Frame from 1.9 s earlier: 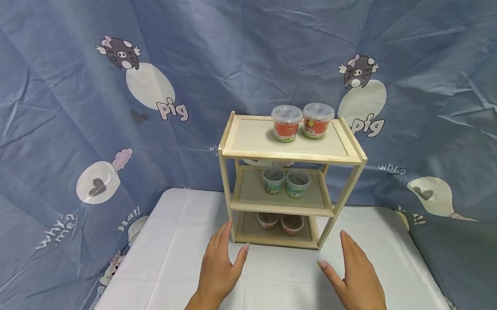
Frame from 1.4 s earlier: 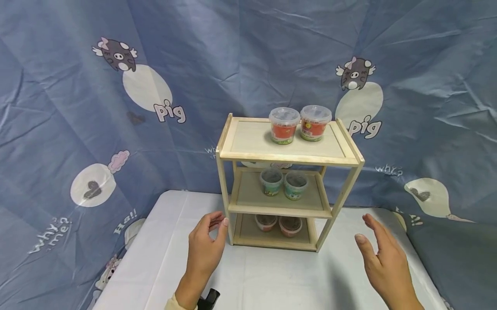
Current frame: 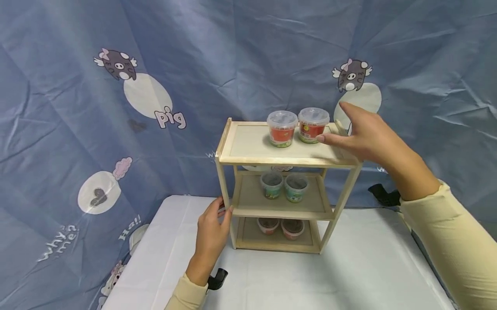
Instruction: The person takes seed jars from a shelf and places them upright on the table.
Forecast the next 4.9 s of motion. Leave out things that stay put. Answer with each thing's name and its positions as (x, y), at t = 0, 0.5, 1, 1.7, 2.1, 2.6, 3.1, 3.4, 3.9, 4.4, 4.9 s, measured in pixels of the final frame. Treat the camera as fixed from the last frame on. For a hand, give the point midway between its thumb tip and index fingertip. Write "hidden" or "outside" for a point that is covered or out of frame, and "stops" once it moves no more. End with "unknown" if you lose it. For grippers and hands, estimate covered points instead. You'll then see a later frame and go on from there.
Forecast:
seed jar with red label: (313, 125) (313, 125) (311, 124) (313, 124) (328, 120) (351, 150) (364, 188) (365, 203) (365, 225) (373, 247) (380, 271)
right hand: (324, 119) (307, 113) (303, 116) (306, 115) (320, 114) (343, 149) (355, 191) (356, 205) (357, 225) (364, 245) (373, 265)

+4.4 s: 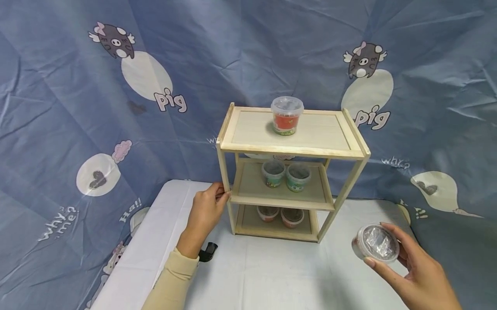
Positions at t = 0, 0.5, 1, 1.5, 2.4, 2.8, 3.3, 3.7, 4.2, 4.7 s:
seed jar with red label: (376, 244) (380, 267) (371, 287) (366, 293) (365, 297) (360, 293) stops
right hand: (365, 240) (372, 260) (365, 281) (359, 291) (358, 298) (370, 286) (383, 267) (388, 247) (398, 221) (397, 189)

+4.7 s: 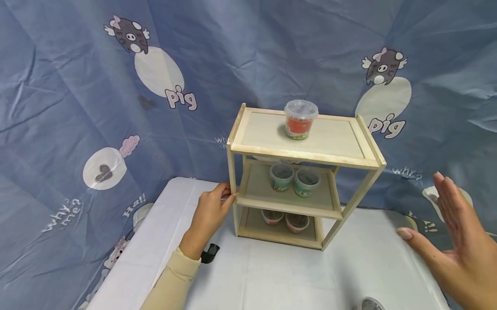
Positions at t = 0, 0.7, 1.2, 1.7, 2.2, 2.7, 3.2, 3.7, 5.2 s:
seed jar with red label: (300, 120) (300, 120) (300, 120) (300, 120) (300, 120) (300, 120) (300, 119) (316, 109) (405, 210)
right hand: (415, 201) (402, 159) (370, 131) (342, 120) (311, 112) (297, 113) (294, 112) (306, 108) (402, 211)

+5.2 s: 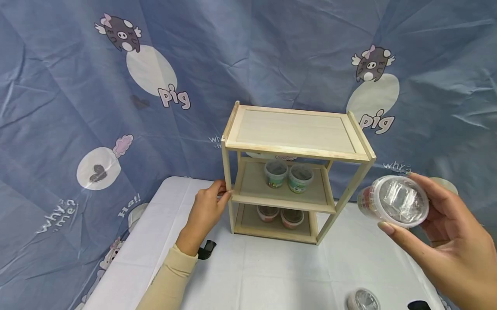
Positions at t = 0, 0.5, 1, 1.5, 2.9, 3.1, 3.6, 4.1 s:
seed jar with red label: (393, 201) (381, 234) (370, 256) (346, 278) (333, 292) stops
right hand: (390, 202) (374, 231) (363, 254) (338, 271) (326, 294) stops

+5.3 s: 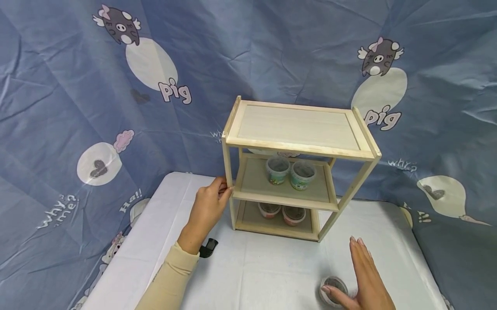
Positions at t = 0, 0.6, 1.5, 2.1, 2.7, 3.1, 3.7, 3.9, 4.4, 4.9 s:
right hand: (333, 264) (328, 233) (311, 183) (303, 169) (300, 168) (299, 169) (299, 170) (300, 170) (303, 169) (304, 179)

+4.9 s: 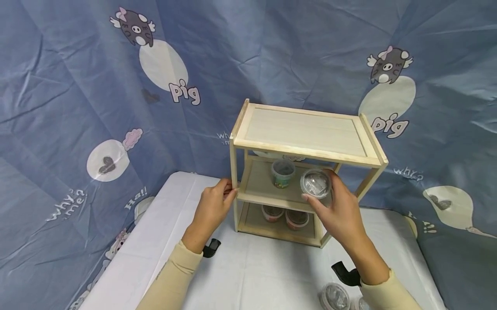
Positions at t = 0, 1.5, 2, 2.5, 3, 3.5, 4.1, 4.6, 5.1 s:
seed jar with teal label: (315, 184) (318, 257) (315, 271) (314, 279) (310, 285) (308, 288) stops
right hand: (309, 183) (311, 254) (308, 269) (307, 278) (303, 284) (302, 286) stops

